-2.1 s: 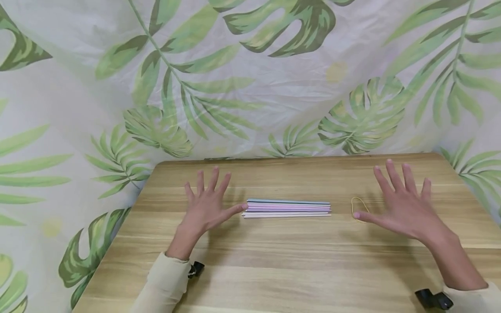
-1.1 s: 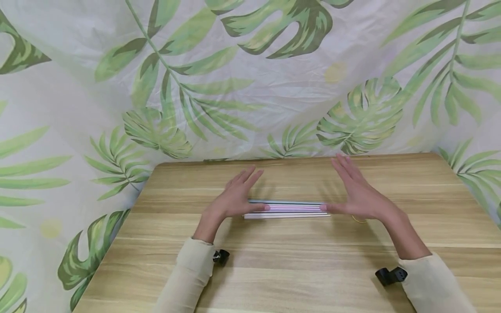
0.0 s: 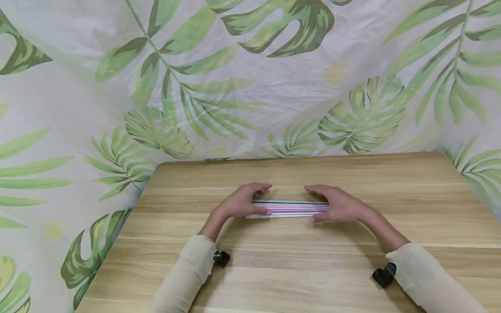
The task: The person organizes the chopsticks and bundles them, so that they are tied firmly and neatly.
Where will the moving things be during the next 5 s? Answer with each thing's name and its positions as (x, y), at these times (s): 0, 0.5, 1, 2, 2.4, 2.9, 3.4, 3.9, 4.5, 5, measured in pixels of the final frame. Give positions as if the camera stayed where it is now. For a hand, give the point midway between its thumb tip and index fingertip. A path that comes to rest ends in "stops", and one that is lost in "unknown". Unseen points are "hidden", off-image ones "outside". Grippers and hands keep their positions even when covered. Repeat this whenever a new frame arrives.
bundle of pastel chopsticks: (288, 209) (289, 210) (291, 212) (291, 216) stops
left hand: (262, 197) (260, 204) (257, 209) (259, 215) stops
right hand: (297, 202) (299, 207) (302, 209) (303, 214) (303, 216) (303, 218) stops

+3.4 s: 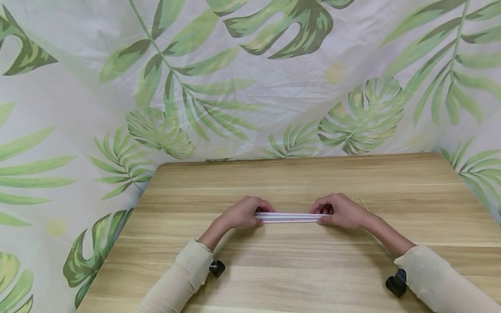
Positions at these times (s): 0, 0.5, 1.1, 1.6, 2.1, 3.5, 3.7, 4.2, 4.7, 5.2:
bundle of pastel chopsticks: (291, 217) (291, 217) (292, 218) (293, 219) (293, 219) (297, 209) (297, 206) (297, 199) (299, 192) (300, 192)
left hand: (259, 217) (259, 218) (259, 217) (260, 219) (261, 219) (262, 210) (263, 207) (263, 200) (267, 195) (273, 195)
right hand: (304, 218) (305, 220) (305, 220) (305, 221) (307, 221) (309, 211) (308, 208) (309, 202) (311, 196) (308, 196)

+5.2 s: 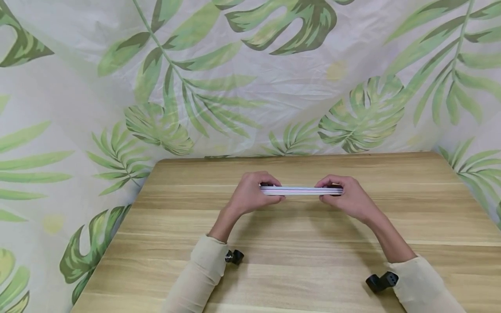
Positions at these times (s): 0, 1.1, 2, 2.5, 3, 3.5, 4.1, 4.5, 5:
bundle of pastel chopsticks: (300, 190) (299, 192) (303, 190) (299, 191) (296, 188) (294, 184) stops
left hand: (273, 193) (269, 196) (268, 195) (268, 195) (265, 192) stops
right hand: (308, 194) (304, 196) (311, 188) (307, 181) (310, 179) (311, 181) (318, 182) (336, 185) (345, 191)

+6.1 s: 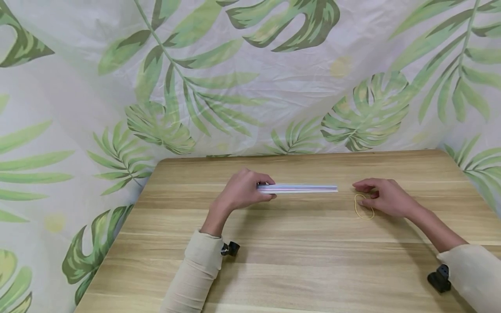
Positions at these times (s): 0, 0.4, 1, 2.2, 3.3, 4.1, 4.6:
bundle of pastel chopsticks: (296, 189) (296, 189) (296, 190) (295, 187) (294, 176) stops
yellow rubber band: (364, 206) (364, 207) (363, 207) (331, 186) (328, 193) (322, 195) (326, 190)
right hand: (344, 193) (344, 195) (341, 193) (320, 182) (317, 194) (305, 206) (311, 190)

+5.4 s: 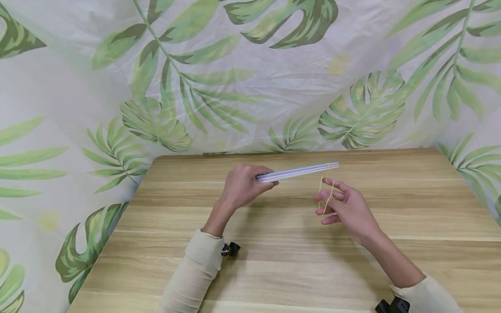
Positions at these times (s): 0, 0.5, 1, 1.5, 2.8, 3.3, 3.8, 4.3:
bundle of pastel chopsticks: (297, 172) (297, 177) (297, 184) (301, 185) (292, 169) (293, 164) (295, 171) (296, 182)
yellow rubber band: (326, 190) (336, 192) (338, 195) (332, 194) (320, 187) (328, 180) (335, 181) (338, 185)
right hand: (312, 186) (323, 180) (321, 181) (311, 186) (301, 205) (313, 185) (323, 176) (321, 180)

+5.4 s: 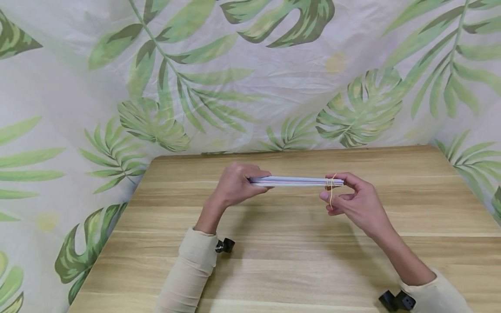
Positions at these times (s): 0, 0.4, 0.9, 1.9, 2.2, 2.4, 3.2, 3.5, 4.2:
yellow rubber band: (330, 188) (329, 190) (329, 195) (331, 191) (332, 192) (331, 192) (326, 182) (323, 182) (322, 178)
right hand: (313, 187) (310, 192) (304, 195) (312, 191) (314, 191) (314, 192) (320, 183) (317, 182) (309, 181)

